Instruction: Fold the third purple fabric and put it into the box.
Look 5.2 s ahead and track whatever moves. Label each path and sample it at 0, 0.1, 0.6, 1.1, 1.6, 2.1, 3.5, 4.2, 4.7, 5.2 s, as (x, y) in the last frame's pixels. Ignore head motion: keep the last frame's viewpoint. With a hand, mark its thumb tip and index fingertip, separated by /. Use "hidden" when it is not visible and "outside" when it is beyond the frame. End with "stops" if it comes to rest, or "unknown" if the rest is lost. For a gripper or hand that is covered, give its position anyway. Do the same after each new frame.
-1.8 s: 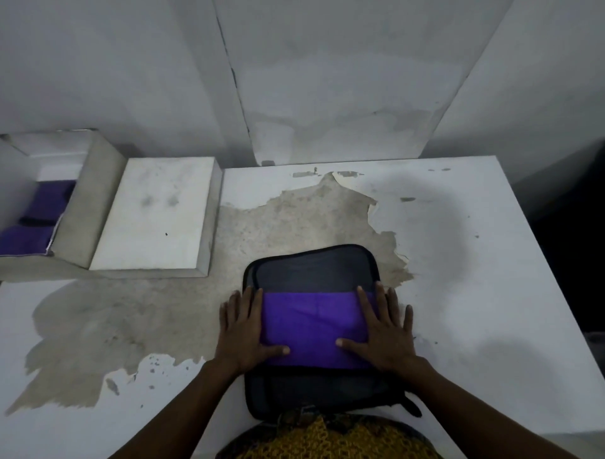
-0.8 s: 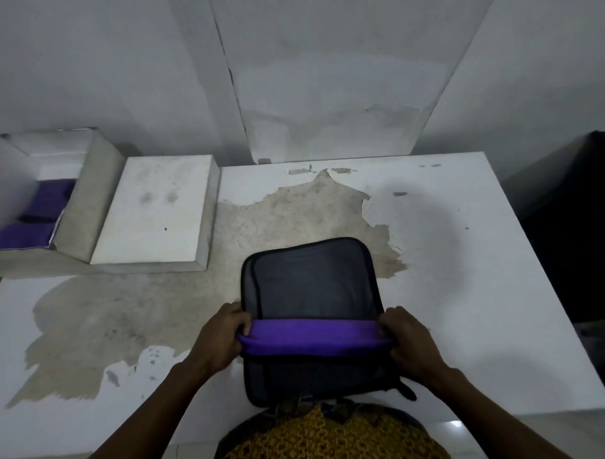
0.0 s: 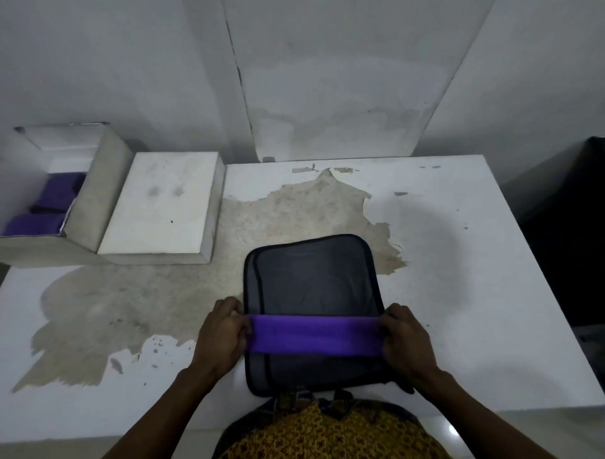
purple cloth with black trim: (315, 335) (314, 336) (315, 334) (314, 335) (314, 336) (321, 334) (267, 247) (119, 217) outside (29, 175)
left hand: (239, 339)/(247, 338) (257, 321)/(266, 317) (302, 323)/(307, 299) (287, 334)/(273, 300) (307, 336)/(311, 302) (317, 334)/(321, 326) (253, 200)/(256, 201) (123, 228)/(110, 182) outside outside
right hand: (390, 342)/(380, 336) (373, 332)/(365, 323) (336, 334)/(328, 306) (336, 347)/(344, 308) (345, 340)/(355, 304) (344, 328)/(362, 292) (256, 255)/(258, 222) (128, 212)/(143, 187) (9, 182)/(28, 177) (43, 182)/(54, 173)

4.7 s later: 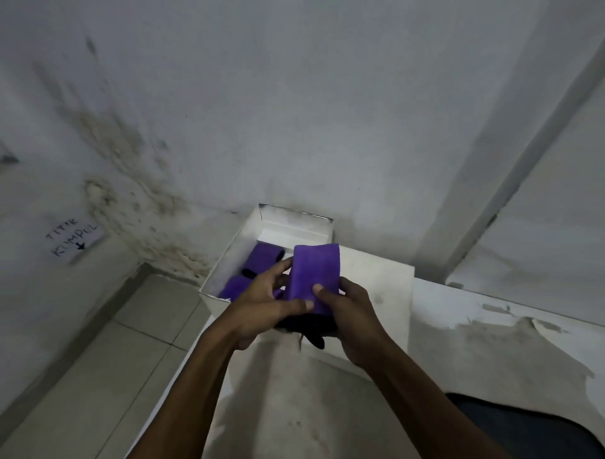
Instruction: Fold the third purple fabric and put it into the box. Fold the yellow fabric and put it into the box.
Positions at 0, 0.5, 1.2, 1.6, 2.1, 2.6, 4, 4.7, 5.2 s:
purple cloth with black trim: (314, 284) (281, 258) (288, 268) (285, 268) (284, 264) (283, 263) (290, 262) stops
yellow cloth with grey back: (534, 435) (534, 435) (534, 435) (534, 435) (534, 435) (534, 435) (534, 435) (534, 435) outside
left hand: (316, 300)/(305, 257) (240, 245)/(226, 226) (243, 255)/(229, 246) (243, 256)/(230, 246) (247, 259)/(230, 247) (253, 258)/(229, 246) (329, 318)/(336, 306) outside (477, 432)/(448, 402)
right hand: (315, 284)/(316, 277) (283, 262)/(290, 254) (288, 277)/(300, 274) (287, 274)/(299, 266) (278, 266)/(303, 260) (268, 276)/(303, 255) (380, 344)/(382, 331) outside outside

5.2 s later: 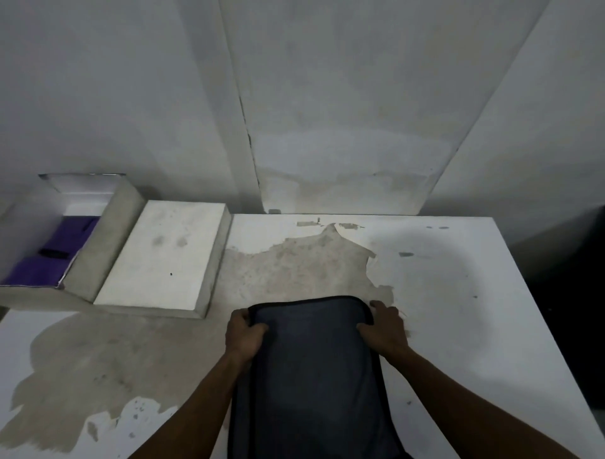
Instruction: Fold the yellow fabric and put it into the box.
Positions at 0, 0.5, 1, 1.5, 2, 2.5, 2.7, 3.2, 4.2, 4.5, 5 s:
yellow cloth with grey back: (320, 379) (318, 370) (316, 381) (321, 395) (319, 418) (320, 421) (321, 423) (322, 421) (315, 374) stops
left hand: (265, 329)/(250, 313) (265, 319)/(272, 313) (259, 328)/(266, 324) (252, 342)/(259, 336) (239, 430)/(255, 428) outside outside (257, 397)/(259, 377) (251, 340)/(252, 334) (273, 352)/(273, 342) (282, 406)/(286, 397)
right hand: (358, 325)/(373, 303) (345, 306)/(347, 277) (325, 311)/(314, 300) (371, 325)/(366, 321) (395, 430)/(381, 428) outside outside (384, 385)/(369, 365) (372, 342)/(372, 338) (359, 364)/(357, 354) (363, 413)/(357, 397)

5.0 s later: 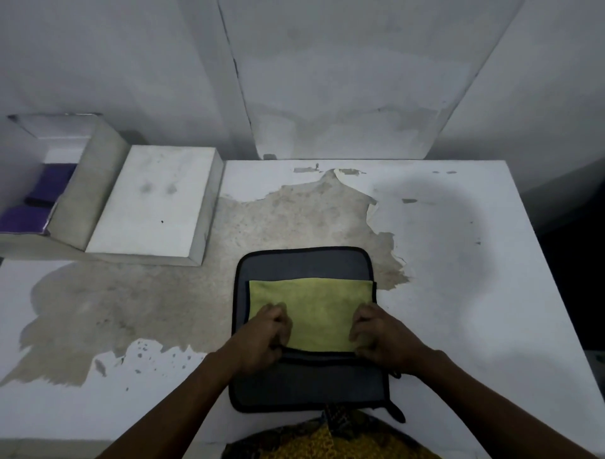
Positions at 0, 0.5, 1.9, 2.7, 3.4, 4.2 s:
yellow cloth with grey back: (313, 317) (312, 316) (308, 320) (312, 333) (313, 349) (317, 350)
left hand: (280, 346)/(284, 338) (279, 341)/(281, 338) (283, 352)/(246, 276) (243, 319)/(251, 312) (242, 373)/(245, 365) (294, 360)/(294, 314)
right hand: (358, 352)/(353, 338) (385, 354)/(375, 350) (327, 337)/(351, 274) (386, 320)/(381, 314) (395, 379)/(388, 373) (341, 353)/(352, 309)

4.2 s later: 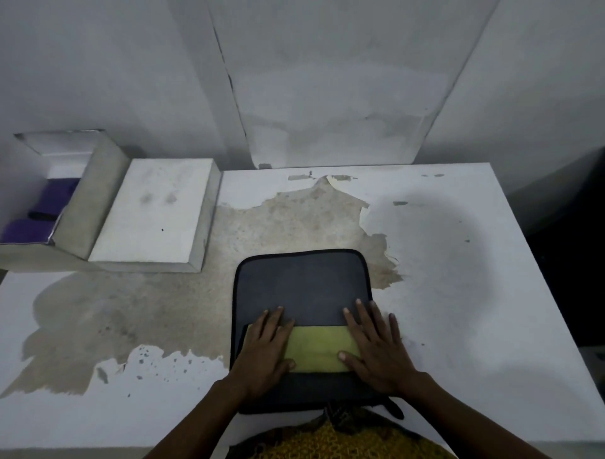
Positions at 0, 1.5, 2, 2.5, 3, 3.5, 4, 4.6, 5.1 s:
yellow cloth with grey back: (316, 349) (325, 303) (314, 294) (315, 294) (265, 271) (127, 237) (6, 203) (67, 185) (109, 194)
left hand: (294, 360)/(293, 315) (328, 297)/(325, 263) (319, 271)/(297, 237) (320, 256)/(302, 232) (258, 227)/(242, 211) (99, 208)/(129, 211) (3, 200)/(9, 179) (60, 190)/(63, 175) (104, 198)/(108, 192)
right hand: (339, 351)/(348, 307) (344, 291)/(334, 255) (332, 270)/(321, 251) (332, 263)/(318, 253) (261, 263)/(265, 230) (131, 220)/(133, 202) (11, 172)/(8, 176) (51, 195)/(81, 178) (66, 201)/(83, 182)

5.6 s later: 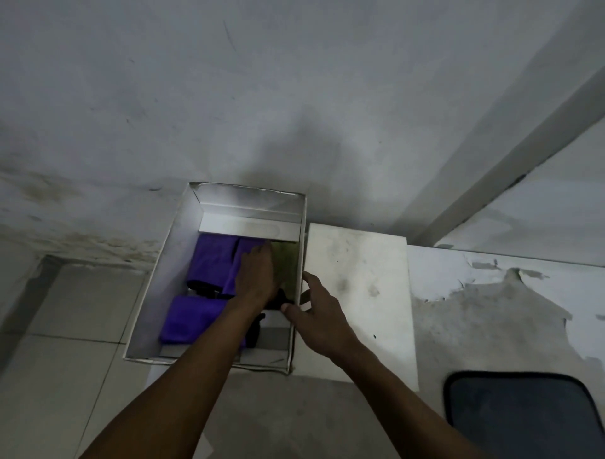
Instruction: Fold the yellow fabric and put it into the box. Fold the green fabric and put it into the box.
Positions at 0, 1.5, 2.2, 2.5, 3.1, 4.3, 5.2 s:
yellow cloth with grey back: (284, 270) (304, 280) hidden hidden hidden hidden hidden
green cloth with grey back: (525, 423) (525, 423) (525, 423) (525, 423) outside (549, 450) outside
left hand: (274, 275)/(267, 245) (312, 301)/(323, 292) (506, 429)/(517, 426) (511, 429)/(499, 409) (478, 429)/(464, 365) (490, 427)/(508, 428) outside
right hand: (281, 299)/(293, 269) (384, 373)/(385, 349) outside/(578, 452) (603, 452)/(590, 425) (585, 426)/(585, 375) outside outside

